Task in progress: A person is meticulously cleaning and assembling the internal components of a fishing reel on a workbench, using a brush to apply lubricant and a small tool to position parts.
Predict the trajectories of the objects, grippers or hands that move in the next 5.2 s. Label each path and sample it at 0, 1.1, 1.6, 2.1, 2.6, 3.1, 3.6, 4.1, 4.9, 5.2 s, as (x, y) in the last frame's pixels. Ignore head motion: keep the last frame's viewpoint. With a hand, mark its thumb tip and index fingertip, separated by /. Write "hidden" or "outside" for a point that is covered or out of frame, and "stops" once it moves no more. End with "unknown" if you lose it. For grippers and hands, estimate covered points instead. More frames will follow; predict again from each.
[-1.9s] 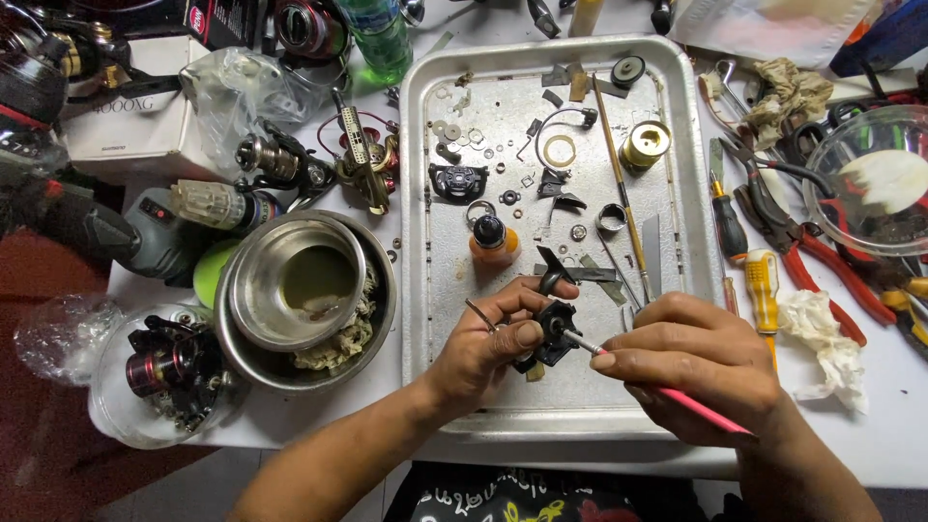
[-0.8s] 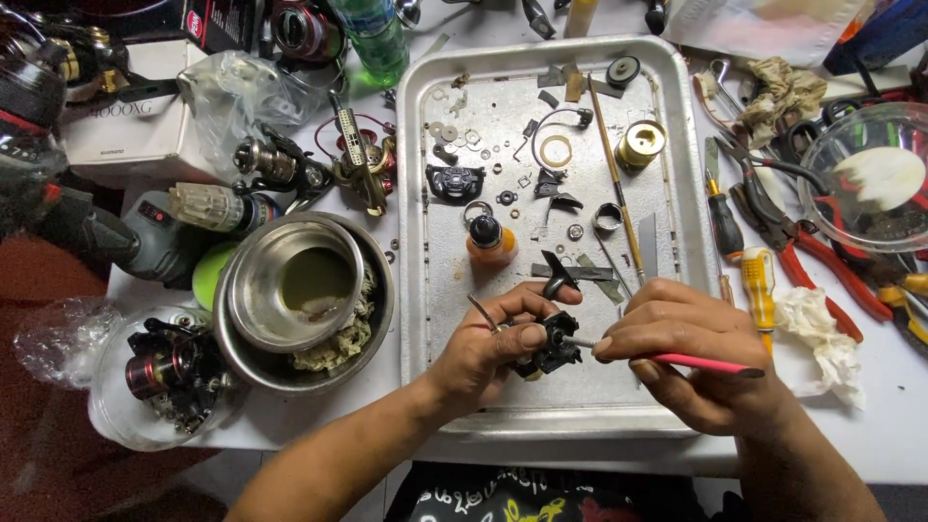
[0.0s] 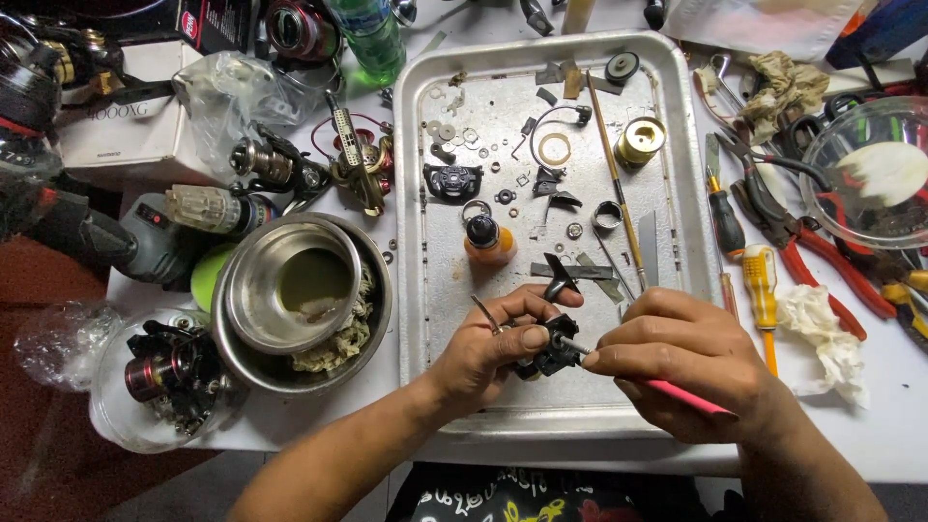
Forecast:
black fishing reel body with shaft: (548, 344) (429, 363) (424, 345) (440, 345) (470, 351) (485, 356) (527, 373) (554, 382) (525, 352) (520, 349)
pink-handled small brush: (651, 383) (581, 326) (565, 338) (548, 349) (551, 354) (555, 361) (559, 369) stops
left hand: (541, 337)/(555, 326) (381, 372)/(455, 333) (381, 352)/(451, 317) (402, 354)/(464, 316) (431, 358)/(487, 321) (446, 360)/(501, 330) (495, 375)/(542, 344) (522, 376)/(561, 350) (515, 368)/(533, 284) (521, 369)/(536, 281)
right hand: (615, 365)/(588, 360) (618, 355)/(549, 302) (565, 351)/(556, 340) (560, 357)/(571, 349) (549, 358)/(565, 354) (547, 373)/(544, 344) (550, 402)/(567, 323) (562, 422)/(548, 338) (526, 384)/(535, 326) (524, 375)/(527, 315)

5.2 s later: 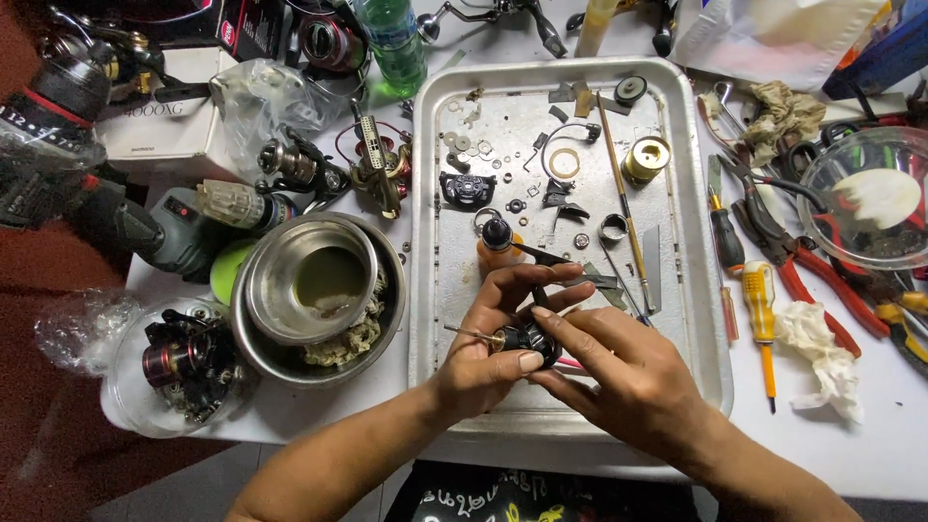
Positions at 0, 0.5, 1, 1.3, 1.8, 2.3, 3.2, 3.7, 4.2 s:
black fishing reel body with shaft: (532, 344) (532, 344) (525, 345) (521, 350) (520, 362) (558, 347) (535, 307) (526, 324) (570, 388)
crumpled white tissue: (819, 355) (819, 355) (819, 355) (819, 355) (819, 355) (819, 355) (819, 355) (812, 356) (634, 366)
left hand: (534, 360)/(550, 279) (537, 362)/(552, 277) (526, 367)/(532, 284) (521, 372)/(530, 289) (522, 384)/(532, 295) (548, 394)/(553, 312) (540, 334)/(535, 281) (509, 323)/(521, 298) (574, 401)/(609, 362)
right hand: (534, 371)/(540, 312) (531, 370)/(545, 322) (551, 364)/(550, 351) (549, 365)/(561, 375) (550, 379)/(552, 367) (592, 364)/(577, 330) (581, 340)/(581, 287) (829, 390)/(839, 366) (661, 382)/(638, 337)

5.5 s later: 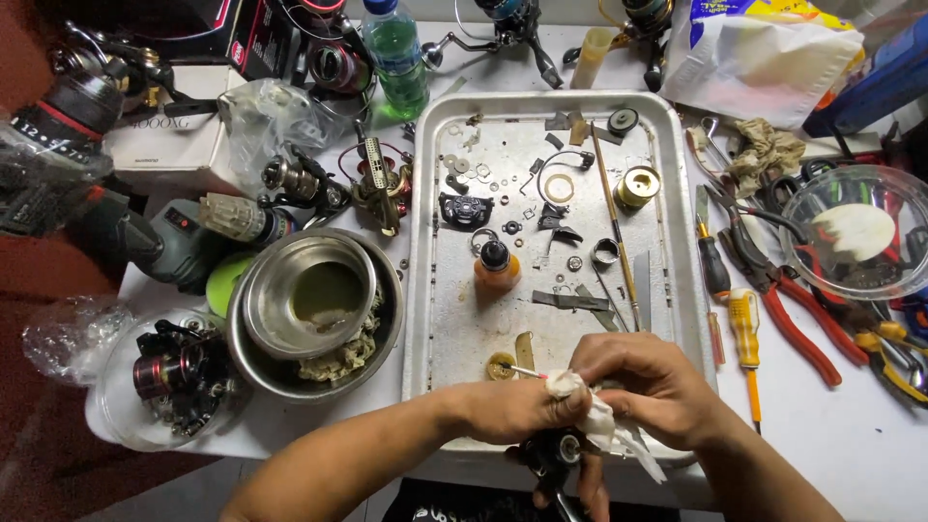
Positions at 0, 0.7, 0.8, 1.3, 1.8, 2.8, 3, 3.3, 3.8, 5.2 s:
black fishing reel body with shaft: (557, 449) (548, 345) (546, 337) (543, 341) (546, 335) (530, 340) (533, 337) (534, 341) (538, 344) (544, 356)
crumpled white tissue: (594, 415) (651, 315) (666, 301) (742, 372) (776, 361) stops
left hand: (587, 400)/(586, 483) (539, 359)/(575, 316) (544, 353)/(571, 307) (531, 337)/(562, 282) (532, 346)/(566, 296) (526, 353)/(559, 306) (531, 348)/(540, 316) (532, 346)/(536, 321) (544, 340)/(546, 321) (545, 375)/(549, 338)
right hand: (595, 401)/(577, 395) (662, 320)/(666, 271) (674, 298)/(683, 264) (696, 333)/(706, 317) (545, 360)/(565, 370) (664, 362)/(683, 301) (598, 359)/(599, 331) (589, 349)/(589, 342) (591, 349)/(587, 346) (601, 355)/(588, 362)

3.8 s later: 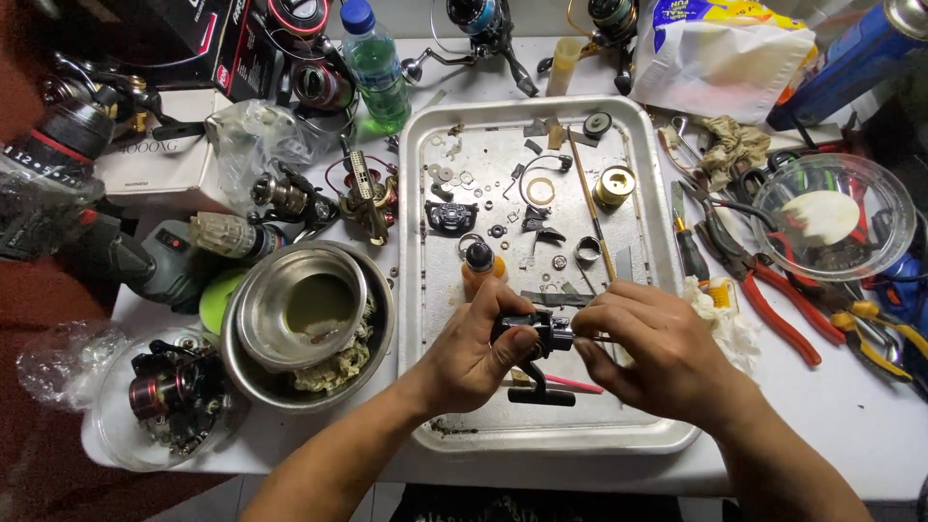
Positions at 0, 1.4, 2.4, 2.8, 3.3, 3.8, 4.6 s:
black fishing reel body with shaft: (525, 336) (531, 347) (531, 351) (533, 359) (537, 367) (546, 381) (534, 360)
left hand: (530, 332)/(532, 315) (533, 365)/(536, 331) (536, 373)/(539, 334) (544, 388)/(543, 343) (546, 397)/(543, 354) (564, 418)/(556, 369) (543, 388)/(543, 346)
right hand: (576, 337)/(572, 335) (585, 342)/(573, 350) (580, 356)/(574, 348) (583, 352)/(583, 363) (589, 357)/(588, 368) (584, 380)/(586, 340) (585, 364)/(588, 347)

